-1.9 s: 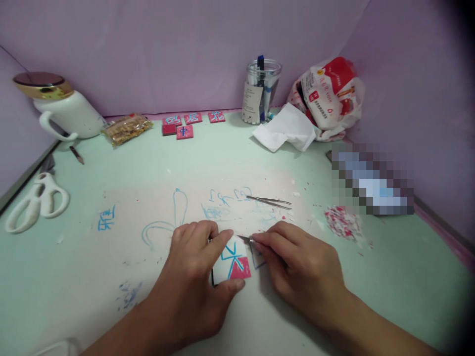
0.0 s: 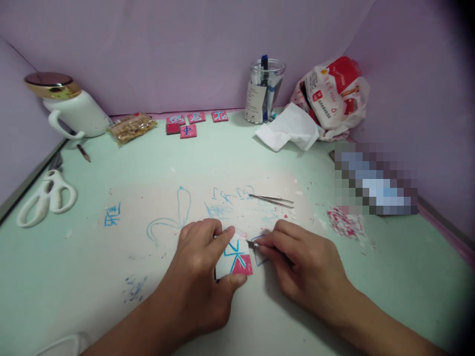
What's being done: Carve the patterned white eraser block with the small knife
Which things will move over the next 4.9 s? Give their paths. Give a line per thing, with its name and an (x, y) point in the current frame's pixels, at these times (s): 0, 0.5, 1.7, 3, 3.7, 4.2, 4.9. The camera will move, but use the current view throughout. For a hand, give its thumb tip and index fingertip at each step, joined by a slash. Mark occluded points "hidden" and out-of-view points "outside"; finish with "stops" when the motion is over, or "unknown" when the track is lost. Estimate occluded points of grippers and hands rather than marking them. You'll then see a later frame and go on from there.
small metal craft knife: (258, 246) (259, 246) (260, 253) (276, 249) (263, 241) (256, 245) (251, 247)
left hand: (236, 266)/(236, 231) (234, 265)/(237, 230) (237, 264)/(231, 231) (241, 265)/(234, 238) (236, 265)/(235, 218) (230, 254)/(236, 223) (230, 256)/(238, 226)
right hand: (269, 246)/(258, 247) (269, 245)/(259, 248) (267, 249)/(257, 254) (280, 248)/(269, 246) (276, 242)/(264, 238) (275, 241)/(256, 245) (270, 245)/(255, 248)

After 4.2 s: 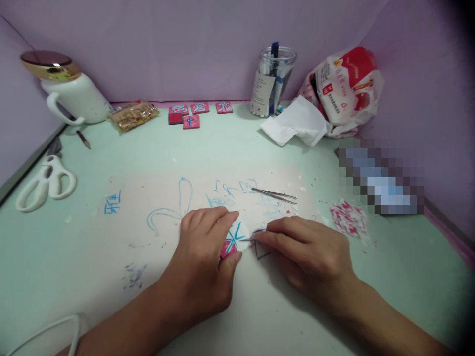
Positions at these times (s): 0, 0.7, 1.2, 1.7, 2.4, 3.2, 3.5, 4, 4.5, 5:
small metal craft knife: (258, 238) (252, 240) (252, 238) (251, 238) (254, 238) (270, 242) (271, 238) (264, 235) (262, 234) (260, 237)
left hand: (231, 246)/(238, 216) (230, 248)/(240, 219) (231, 247)/(240, 218) (231, 248)/(241, 220) (227, 246)/(238, 221) (231, 245)/(238, 224) (242, 262)/(237, 216) (230, 252)/(236, 218) stops
right hand: (277, 235)/(257, 238) (272, 238)/(256, 241) (272, 234)/(256, 238) (268, 236)/(255, 242) (281, 239)/(263, 246) (277, 240)/(266, 246) (278, 240)/(263, 236) (283, 241)/(262, 231) (282, 243)/(259, 230) (280, 243)/(258, 232)

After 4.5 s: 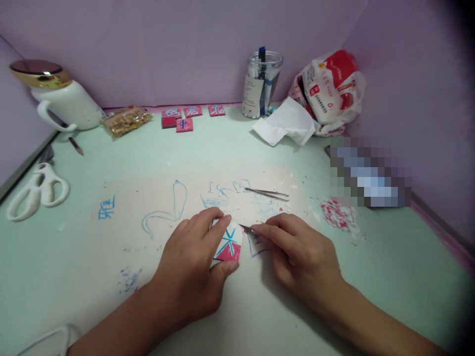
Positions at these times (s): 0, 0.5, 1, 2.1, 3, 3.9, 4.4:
small metal craft knife: (255, 232) (254, 235) (253, 236) (251, 237) (250, 240) stops
right hand: (275, 240)/(253, 229) (273, 240)/(252, 231) (269, 238)/(252, 233) (268, 238)/(248, 232) (273, 247)/(251, 239) (272, 248)/(247, 241) (272, 249)/(250, 243)

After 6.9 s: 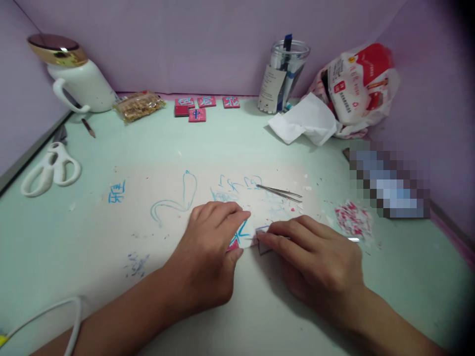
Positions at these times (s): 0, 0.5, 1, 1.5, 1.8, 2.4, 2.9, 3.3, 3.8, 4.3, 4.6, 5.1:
small metal craft knife: (257, 237) (255, 237) (254, 236) (255, 236) (258, 238) (269, 243) (270, 233) (265, 230) (264, 234) (265, 235) stops
left hand: (231, 244)/(250, 218) (233, 244)/(252, 219) (233, 244)/(252, 221) (231, 243)/(249, 219) (231, 242)/(249, 218) (232, 240)/(242, 216) (243, 254)/(243, 211) (244, 253)/(239, 214) (235, 246)/(239, 212) (235, 247)/(241, 216) (234, 248)/(239, 215) (234, 250)/(241, 223)
right hand: (283, 240)/(258, 237) (280, 240)/(257, 237) (285, 240)/(257, 240) (290, 240)/(263, 243) (291, 246)/(261, 243) (291, 250)/(268, 243) (289, 241)/(269, 228) (284, 237)/(265, 225) (286, 241)/(263, 231) (284, 240)/(264, 233) (281, 238)/(265, 233) (280, 240)/(263, 233)

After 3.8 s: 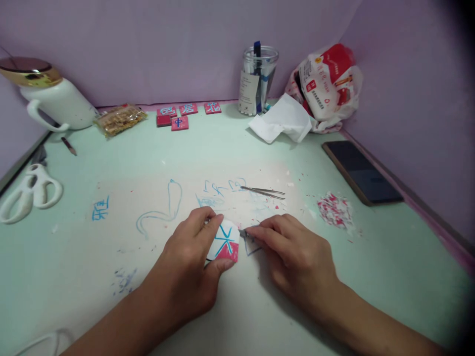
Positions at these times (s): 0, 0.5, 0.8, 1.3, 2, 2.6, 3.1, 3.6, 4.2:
small metal craft knife: (249, 234) (251, 236) (252, 237) (252, 238) (253, 239) (254, 237) (273, 228) (255, 239) (253, 228)
left hand: (223, 250)/(225, 216) (222, 251)/(226, 219) (221, 252)/(224, 219) (221, 254)/(226, 226) (222, 255)/(229, 227) (221, 255)/(228, 226) (224, 256)/(228, 229) (227, 255)/(228, 223) (228, 256)/(230, 227)
right hand: (270, 239)/(248, 231) (268, 238)/(249, 234) (265, 237)/(250, 233) (265, 239)/(248, 234) (264, 239)/(247, 234) (264, 236)/(250, 230) (257, 236)/(259, 228) (253, 237)/(233, 230) (248, 228)/(241, 228)

